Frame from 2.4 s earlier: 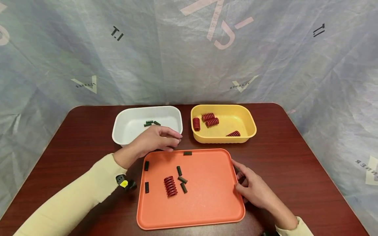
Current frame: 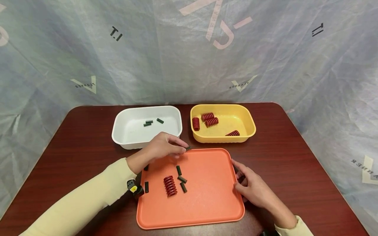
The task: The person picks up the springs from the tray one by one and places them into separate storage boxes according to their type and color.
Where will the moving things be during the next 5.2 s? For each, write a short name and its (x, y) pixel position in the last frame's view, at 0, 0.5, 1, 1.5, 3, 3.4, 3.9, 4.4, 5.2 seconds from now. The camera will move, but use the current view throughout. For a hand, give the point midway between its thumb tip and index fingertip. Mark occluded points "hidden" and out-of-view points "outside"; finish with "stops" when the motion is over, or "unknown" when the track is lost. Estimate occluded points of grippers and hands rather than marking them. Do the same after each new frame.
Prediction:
small dark green spring: (187, 149) (168, 126) (152, 118) (146, 119) (142, 122) stops
left hand: (187, 150) (165, 127) (150, 118) (144, 118) (143, 116) (153, 119) (168, 140) (181, 160) (179, 168)

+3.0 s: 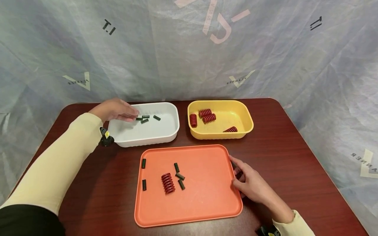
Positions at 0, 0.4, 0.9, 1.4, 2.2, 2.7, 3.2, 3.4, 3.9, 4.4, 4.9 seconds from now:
small dark green spring: (177, 167) (177, 167) (177, 167) (177, 167) (177, 168) (179, 165) (180, 158) (178, 149) (166, 128) (156, 117) (147, 114)
left hand: (139, 114) (149, 117) (165, 137) (178, 158) (177, 165) (177, 164) (178, 157) (176, 149) (163, 128) (152, 117) (145, 113)

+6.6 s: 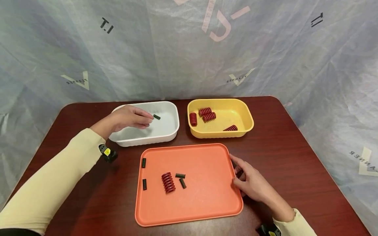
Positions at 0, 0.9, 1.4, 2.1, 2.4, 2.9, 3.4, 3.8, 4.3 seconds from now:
small dark green spring: (144, 163) (144, 163) (144, 163) (144, 166) (144, 167) (144, 165) (148, 159) (153, 157) (150, 140)
left hand: (151, 121) (157, 144) (150, 154) (149, 158) (149, 160) (149, 167) (152, 159) (153, 156) (150, 139)

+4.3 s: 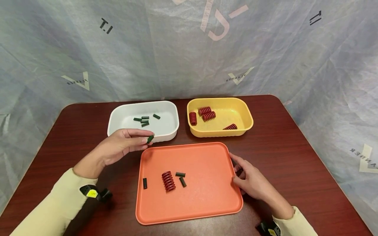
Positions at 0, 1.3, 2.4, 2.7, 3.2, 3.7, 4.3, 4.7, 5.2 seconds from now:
small dark green spring: (150, 139) hidden (153, 117) stops
small dark green spring: (145, 184) (145, 184) (145, 184) (145, 184) (145, 184) (145, 184) (149, 179) (152, 171) (156, 168)
left hand: (150, 138) (143, 115) (144, 109) (148, 117) (151, 153) (152, 170) (153, 172) (154, 171) (157, 169)

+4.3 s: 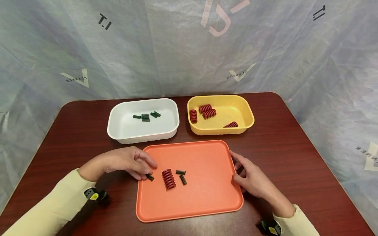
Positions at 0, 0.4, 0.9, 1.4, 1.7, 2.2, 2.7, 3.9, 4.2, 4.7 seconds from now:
small dark green spring: (149, 177) (152, 169) (156, 166) (157, 157) (158, 151) (150, 130) (146, 121) stops
left hand: (152, 170) (154, 169) (157, 167) (157, 157) (157, 149) (150, 128) (145, 118) (145, 115) stops

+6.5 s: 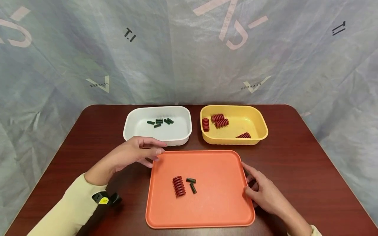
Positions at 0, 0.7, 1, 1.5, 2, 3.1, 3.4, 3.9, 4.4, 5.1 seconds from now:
left hand: (164, 150) (152, 170) (148, 174) (150, 177) (154, 181) stops
right hand: (242, 176) (243, 176) (243, 176) (243, 176) (243, 176) (242, 172) (236, 164) (214, 157) (192, 164) (178, 176)

